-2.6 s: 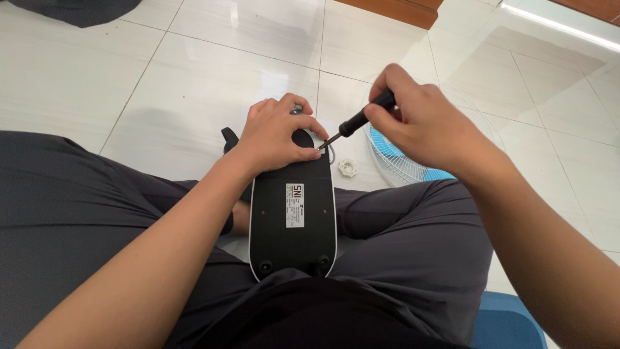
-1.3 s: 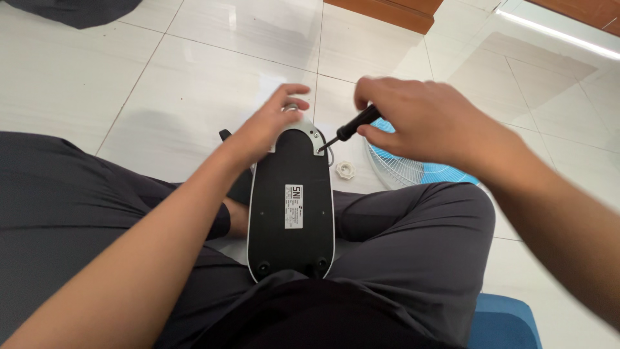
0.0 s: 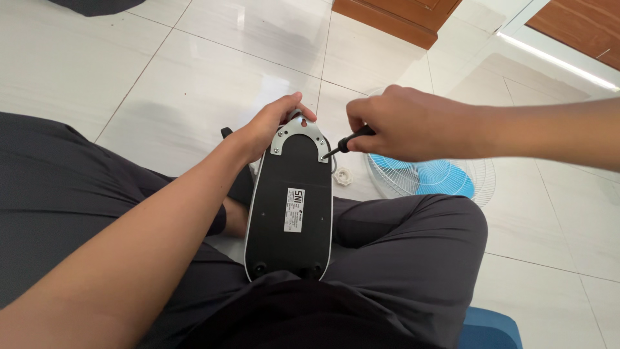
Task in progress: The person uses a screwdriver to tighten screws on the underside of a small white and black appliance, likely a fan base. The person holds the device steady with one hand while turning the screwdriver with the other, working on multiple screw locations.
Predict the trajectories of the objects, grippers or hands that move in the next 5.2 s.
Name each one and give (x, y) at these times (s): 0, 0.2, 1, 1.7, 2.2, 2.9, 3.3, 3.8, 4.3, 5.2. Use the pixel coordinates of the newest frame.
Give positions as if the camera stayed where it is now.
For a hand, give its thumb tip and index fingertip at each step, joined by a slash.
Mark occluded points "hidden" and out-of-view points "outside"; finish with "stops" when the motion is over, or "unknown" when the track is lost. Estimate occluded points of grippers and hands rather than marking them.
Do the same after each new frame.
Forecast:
black-handled screwdriver: (353, 140) (354, 147) (352, 151) (339, 159) (361, 160) (344, 166) (357, 161) (344, 164) (342, 167) (339, 168)
left hand: (298, 93)/(312, 120) (298, 94)/(312, 121) (302, 94)/(314, 121) (311, 104)/(319, 122) (312, 120)/(321, 130) (314, 120)/(319, 132) (313, 121)/(319, 133) (311, 120)/(320, 130) (313, 122)/(317, 137) (311, 123)/(317, 135)
right hand: (351, 148)/(371, 140) (364, 140)/(352, 132) (357, 162)/(366, 149) (372, 163)/(367, 156) (342, 149)/(363, 167) (361, 176)/(355, 172) (350, 153)/(351, 172) (376, 177)/(345, 158) (349, 165)/(355, 177) (347, 176)/(345, 172)

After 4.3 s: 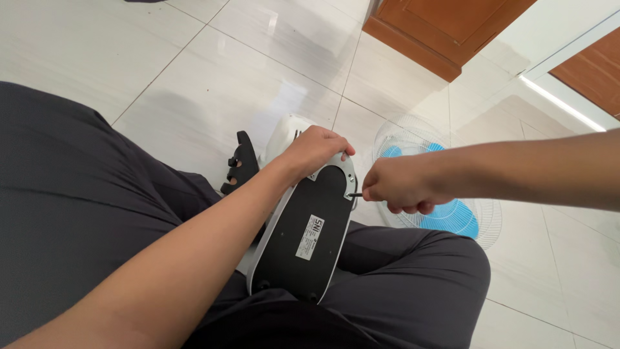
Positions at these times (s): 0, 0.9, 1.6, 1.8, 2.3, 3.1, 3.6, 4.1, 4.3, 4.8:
black and white fan base: (305, 228) (305, 227) (309, 226) (309, 225) (314, 222) (319, 223) (318, 225) (322, 200) (323, 193) (325, 201)
black-handled screwdriver: (366, 195) (364, 196) (381, 192) (406, 216) (361, 192) (365, 203) (363, 209) (367, 179) (365, 167) (356, 211)
left hand: (345, 146)/(345, 160) (343, 147)/(346, 158) (334, 138)/(345, 151) (328, 131)/(341, 148) (327, 146)/(340, 141) (318, 174)/(321, 141) (317, 173)/(322, 145) (290, 180)/(298, 190) (290, 175)/(302, 188) (311, 197)/(306, 202)
right hand: (374, 194)/(377, 207) (371, 205)/(369, 200) (387, 198)/(386, 207) (395, 197)/(390, 206) (353, 184)/(346, 183) (358, 185)/(353, 188) (372, 190)/(357, 183) (360, 174)/(350, 171) (359, 167)/(349, 162) (358, 192)/(351, 185)

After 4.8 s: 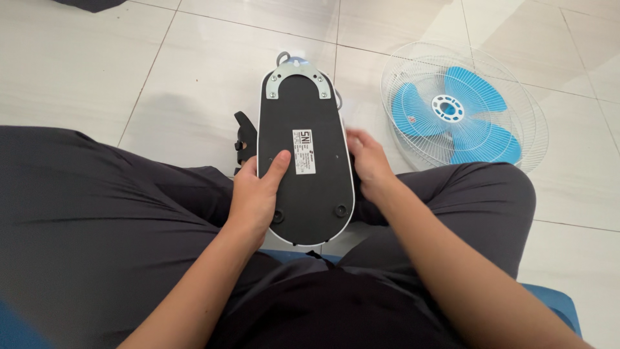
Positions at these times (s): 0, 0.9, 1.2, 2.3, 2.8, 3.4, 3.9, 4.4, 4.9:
black and white fan base: (304, 155) (303, 151) (306, 148) (307, 147) (309, 147) (306, 147) (303, 141) stops
black-handled screwdriver: (353, 160) (375, 138) (370, 140) (368, 140) (368, 142) (387, 154) (358, 146) (310, 137) (296, 134)
left hand: (285, 153)/(287, 162) (282, 154)/(285, 159) (282, 152)/(286, 156) (285, 151)/(287, 156) (287, 151)/(289, 156) (285, 149)/(289, 156) (281, 141)/(287, 147) (271, 144)/(281, 156) (263, 140)/(282, 143)
right hand: (349, 139)/(341, 133) (367, 145)/(372, 145) (367, 145)/(371, 145) (366, 142)/(373, 145) (372, 145)/(375, 147) (365, 128)/(366, 131) (326, 126)/(319, 120) (276, 131)/(276, 125) (258, 135)/(268, 132)

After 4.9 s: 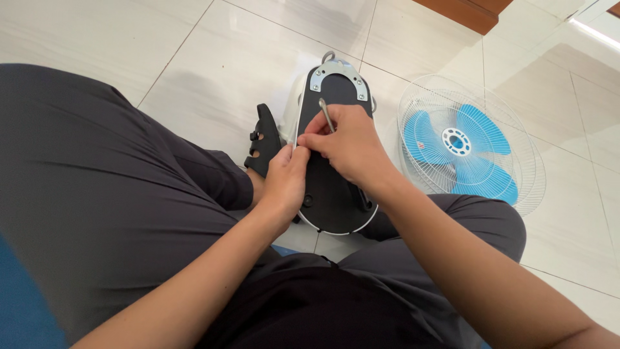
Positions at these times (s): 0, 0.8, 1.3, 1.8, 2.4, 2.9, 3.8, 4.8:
black-handled screwdriver: (339, 145) (335, 145) (331, 137) (360, 203) (352, 182) (350, 173) (344, 133) (344, 135)
left hand: (302, 145)/(316, 151) (304, 148)/(307, 134) (298, 147)/(305, 134) (297, 145)/(307, 139) (300, 144)/(310, 140) (300, 141)/(308, 139) stops
right hand: (303, 138)/(312, 138) (311, 144)/(310, 139) (308, 143)/(319, 143) (354, 172)/(341, 163) (344, 192)/(339, 163) (357, 190)/(339, 158) (353, 132)/(340, 124) (350, 150)/(334, 137)

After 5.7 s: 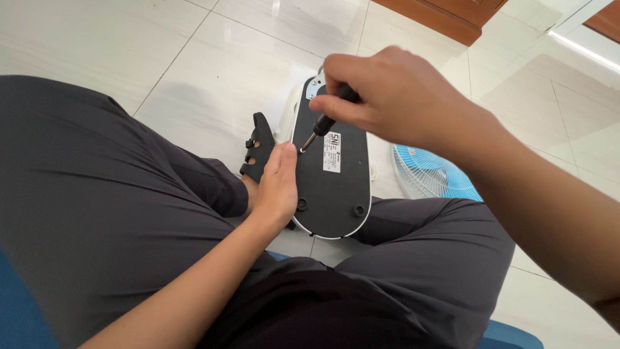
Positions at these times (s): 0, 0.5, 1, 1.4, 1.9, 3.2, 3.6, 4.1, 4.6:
right hand: (318, 110)/(341, 98) (330, 97)/(365, 98) (329, 103)/(366, 97) (327, 106)/(337, 84) (329, 111)/(332, 88) (330, 124)/(329, 99) (319, 101)/(335, 91) (328, 130)/(345, 112) (351, 126)/(351, 100)

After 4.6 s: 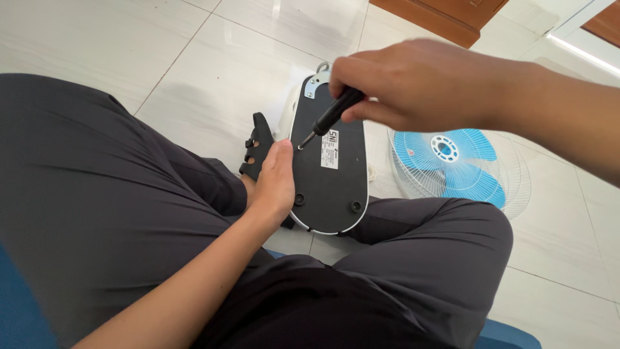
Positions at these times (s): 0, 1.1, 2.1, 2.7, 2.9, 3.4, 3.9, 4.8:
black-handled screwdriver: (332, 114) (322, 116) (325, 126) (332, 104) (333, 104) (332, 104) (317, 103) (325, 114)
left hand: (285, 148)/(287, 147) (282, 144)/(293, 144) (297, 146)/(293, 140) (294, 142)/(296, 139) (294, 141)/(292, 137) (300, 142)/(296, 139) stops
right hand: (348, 122)/(349, 96) (327, 111)/(364, 108) (322, 111)/(337, 110) (328, 40)/(344, 98) (335, 40)/(334, 98) (325, 46)/(332, 96) (331, 57)/(317, 104) (346, 69)/(337, 105)

